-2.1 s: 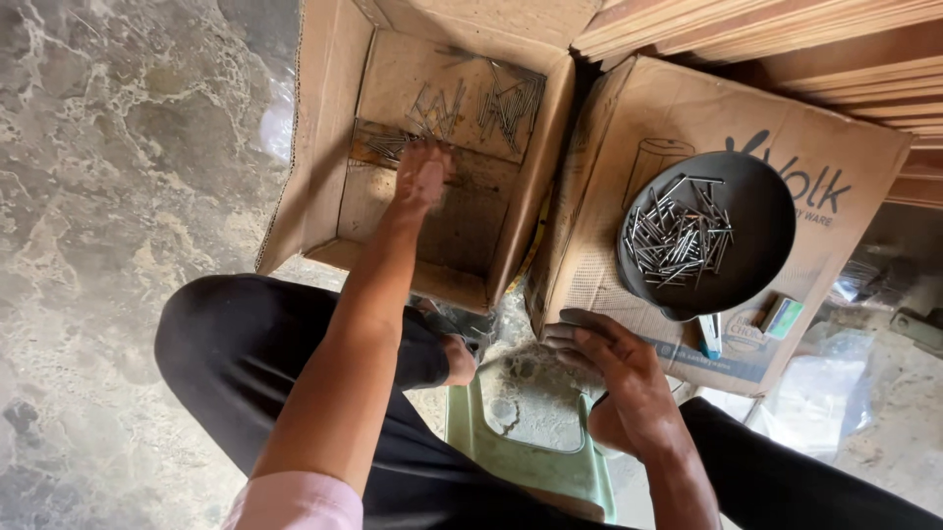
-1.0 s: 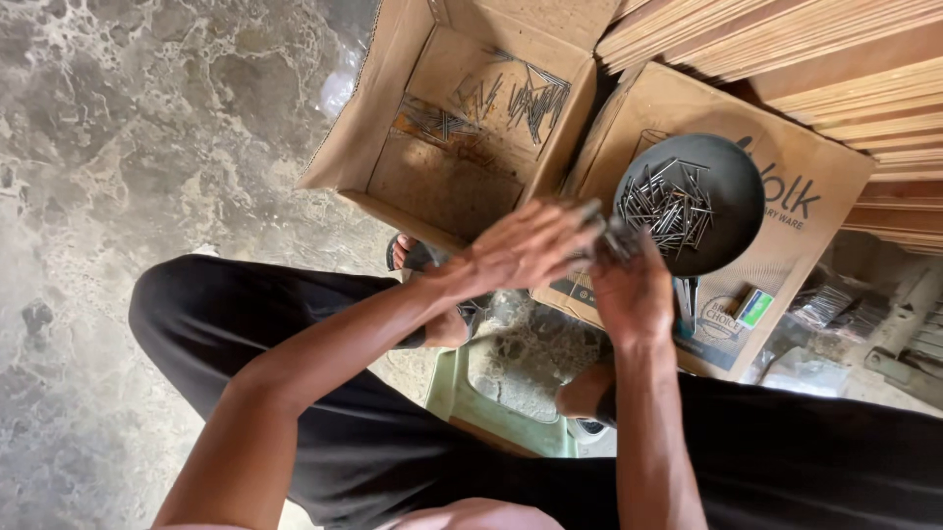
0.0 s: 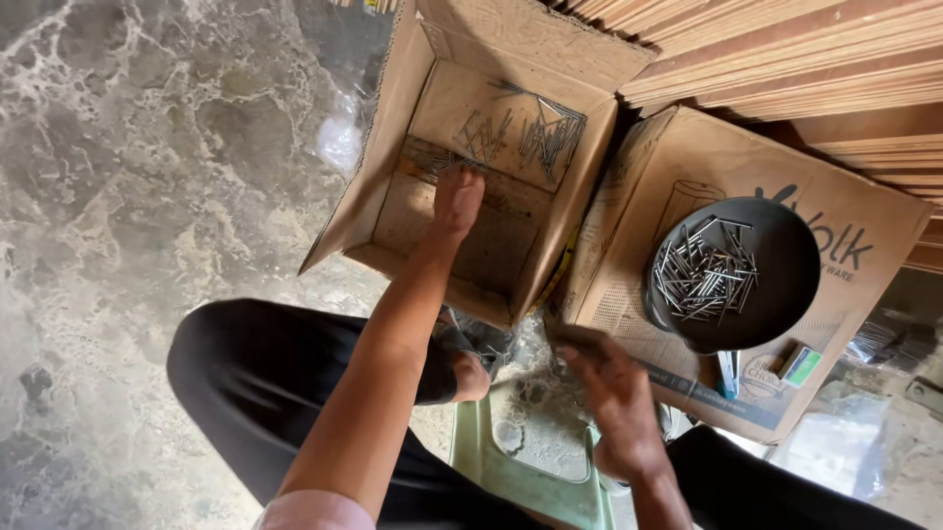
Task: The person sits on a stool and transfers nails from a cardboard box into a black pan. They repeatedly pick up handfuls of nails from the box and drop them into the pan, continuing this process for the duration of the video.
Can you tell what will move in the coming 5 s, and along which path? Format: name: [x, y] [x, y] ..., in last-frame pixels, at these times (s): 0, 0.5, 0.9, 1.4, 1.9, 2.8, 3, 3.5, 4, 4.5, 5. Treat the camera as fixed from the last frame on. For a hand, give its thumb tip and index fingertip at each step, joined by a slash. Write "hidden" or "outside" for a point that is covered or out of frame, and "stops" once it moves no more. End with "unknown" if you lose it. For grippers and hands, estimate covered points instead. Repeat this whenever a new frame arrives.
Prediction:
small bunch of steel nails: hidden hidden [467, 162] [481, 175] [714, 328] hidden hidden hidden hidden hidden hidden
small bunch of steel nails: hidden hidden hidden hidden hidden hidden hidden [442, 166] [526, 196] [691, 347] hidden
left hand: [476, 189]/[474, 185] [476, 174]/[478, 169] [480, 182]/[482, 166] [493, 196]/[491, 180] [698, 359]/[712, 344] [447, 190]/[439, 174] [454, 183]/[439, 166] [457, 181]/[445, 181] [527, 212]/[527, 204] [668, 367]/[680, 352] [455, 221]/[452, 209]
right hand: [565, 352]/[554, 329] [563, 330]/[553, 319] [559, 332]/[548, 321] [573, 336]/[565, 317] [743, 339]/[718, 310] [549, 345]/[544, 323] [538, 337]/[530, 321] [537, 323]/[529, 313] [576, 337]/[579, 305] [723, 333]/[688, 308] [691, 332]/[731, 315]

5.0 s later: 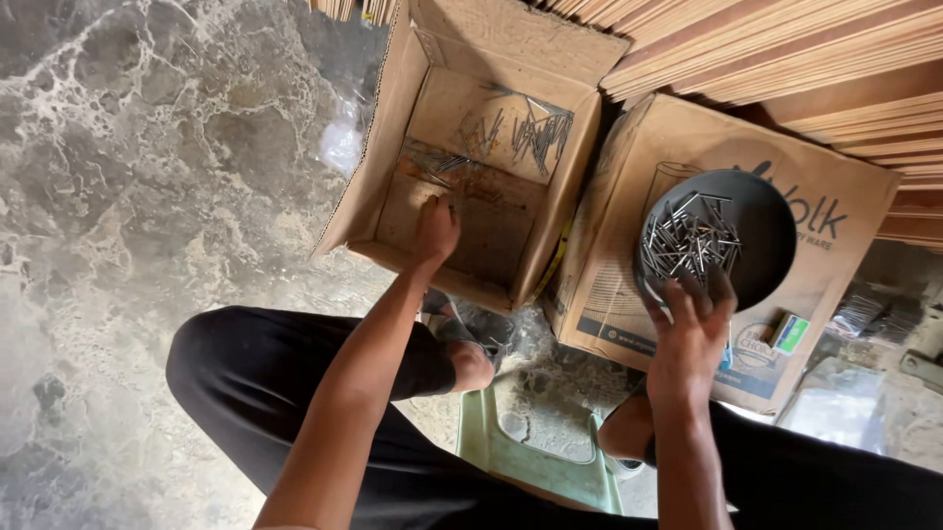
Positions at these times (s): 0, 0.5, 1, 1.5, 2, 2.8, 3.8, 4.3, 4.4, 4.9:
small bunch of steel nails: hidden hidden hidden [448, 159] [473, 202] hidden hidden hidden hidden hidden
small bunch of steel nails: hidden hidden hidden hidden hidden hidden hidden hidden [413, 161] [560, 220]
left hand: [453, 213]/[450, 202] [445, 181]/[442, 155] [443, 175]/[451, 159] [447, 174]/[445, 155] [475, 230]/[474, 219] [506, 219]/[500, 209] [426, 183]/[431, 171] [422, 179]/[423, 171] [416, 187]/[419, 170] [557, 240]/[548, 231]
right hand: [674, 283]/[711, 267] [547, 284]/[545, 272] [551, 277]/[549, 268] [543, 278]/[539, 273] [543, 296]/[544, 282] [761, 295]/[731, 283] [537, 280]/[540, 267] [532, 282]/[528, 274] [533, 284]/[526, 278] [589, 278]/[565, 266]

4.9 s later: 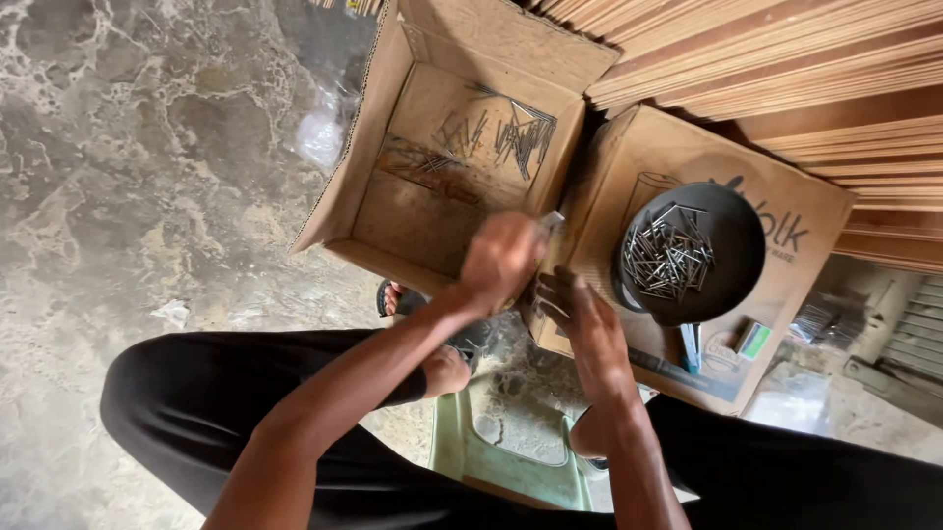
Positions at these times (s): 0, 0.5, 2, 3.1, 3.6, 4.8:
small bunch of steel nails: [548, 222] [690, 300] hidden hidden hidden hidden
small bunch of steel nails: hidden hidden [493, 166] [698, 305] hidden hidden
left hand: [545, 243]/[536, 233] [572, 251]/[566, 238] [491, 183]/[488, 170] [562, 265]/[562, 246] [470, 214]/[469, 187] [505, 190]/[503, 195]
right hand: [580, 280]/[555, 268] [725, 302]/[694, 287] [573, 290]/[566, 278] [724, 310]/[714, 297] [615, 293]/[617, 274] [586, 284]/[584, 273]

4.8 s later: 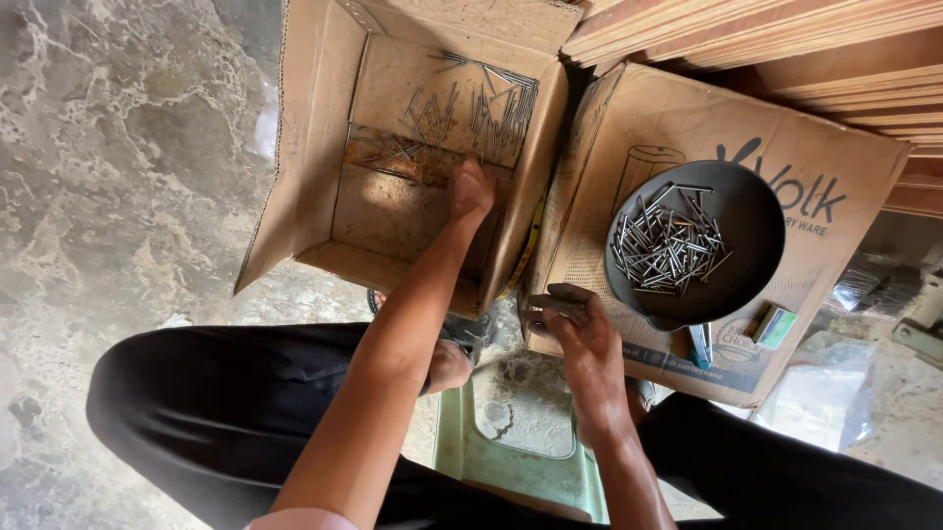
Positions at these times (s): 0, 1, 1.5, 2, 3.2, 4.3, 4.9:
small bunch of steel nails: [474, 159] [678, 303] hidden hidden hidden hidden hidden
small bunch of steel nails: hidden hidden hidden [396, 151] [521, 222] hidden hidden
left hand: [487, 170]/[486, 174] [540, 245]/[531, 229] [395, 196]/[392, 177] [403, 168]/[402, 146] [534, 240]/[522, 234] [387, 191]/[383, 176] [364, 157]/[369, 143]
right hand: [547, 312]/[548, 293] [717, 322]/[680, 305] [532, 327]/[530, 294] [511, 305]/[504, 288] [553, 319]/[533, 294] [578, 322]/[593, 296] [540, 296]/[548, 279]

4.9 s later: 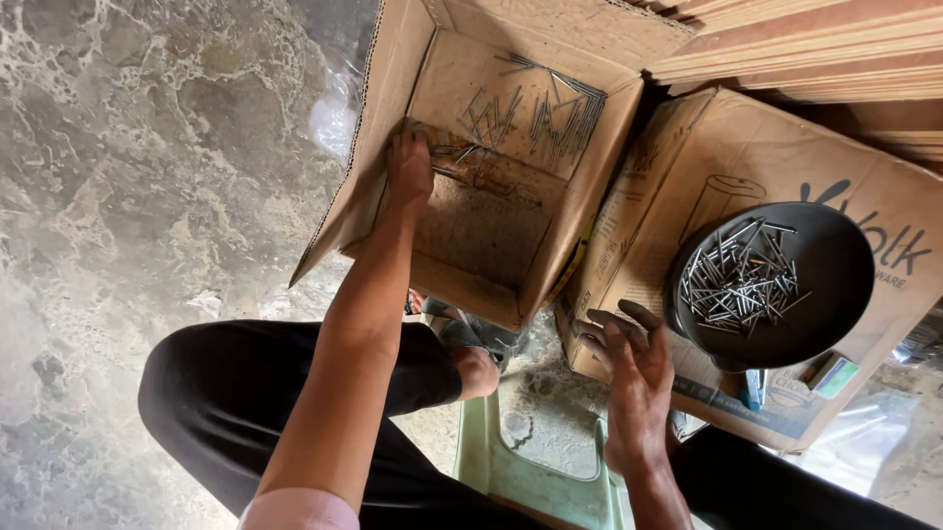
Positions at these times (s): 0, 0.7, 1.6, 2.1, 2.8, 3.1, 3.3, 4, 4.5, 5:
small bunch of steel nails: hidden [426, 141] [494, 168] [693, 370] hidden hidden hidden hidden hidden hidden
small bunch of steel nails: hidden hidden hidden hidden hidden [470, 141] [465, 132] [487, 154] [755, 377] hidden
left hand: [417, 152]/[423, 139] [427, 160]/[430, 141] [504, 194]/[509, 179] [661, 393]/[685, 378] [493, 199]/[484, 185] [479, 145]/[469, 142] [480, 136]/[469, 143] [503, 162]/[494, 151] [735, 428]/[754, 399] [550, 222]/[532, 199]
right hand: [614, 326]/[621, 308] [574, 334]/[574, 315] [653, 325]/[583, 300] [751, 368]/[676, 331] [770, 383]/[777, 338] [635, 365]/[637, 323] [603, 361]/[595, 318] [609, 367]/[600, 333] [778, 380]/[752, 364] [783, 405]/[808, 371]

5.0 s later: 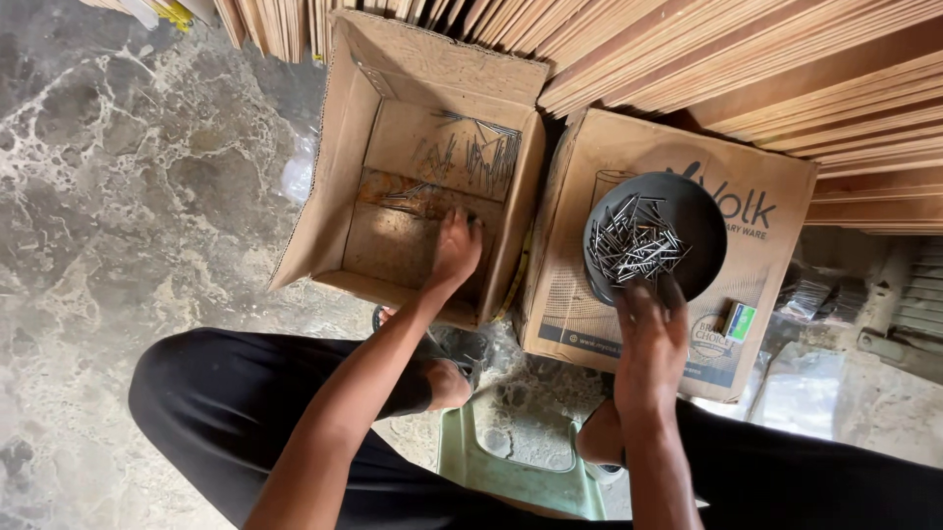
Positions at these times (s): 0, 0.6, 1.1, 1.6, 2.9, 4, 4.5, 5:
small bunch of steel nails: hidden hidden [471, 177] [478, 181] [660, 308] hidden hidden hidden
left hand: [482, 224]/[467, 211] [479, 191]/[472, 184] [478, 194]/[476, 187] [478, 197]/[479, 197] [567, 295]/[571, 278] [421, 232]/[412, 224] [391, 209]/[394, 180] [400, 196]/[403, 178]
right hand: [643, 293]/[665, 274] [506, 315]/[497, 306] [534, 312]/[523, 302] [541, 314]/[530, 306] [677, 320]/[665, 300] [495, 323]/[489, 299] [493, 292]/[482, 283] [493, 295]/[482, 283]

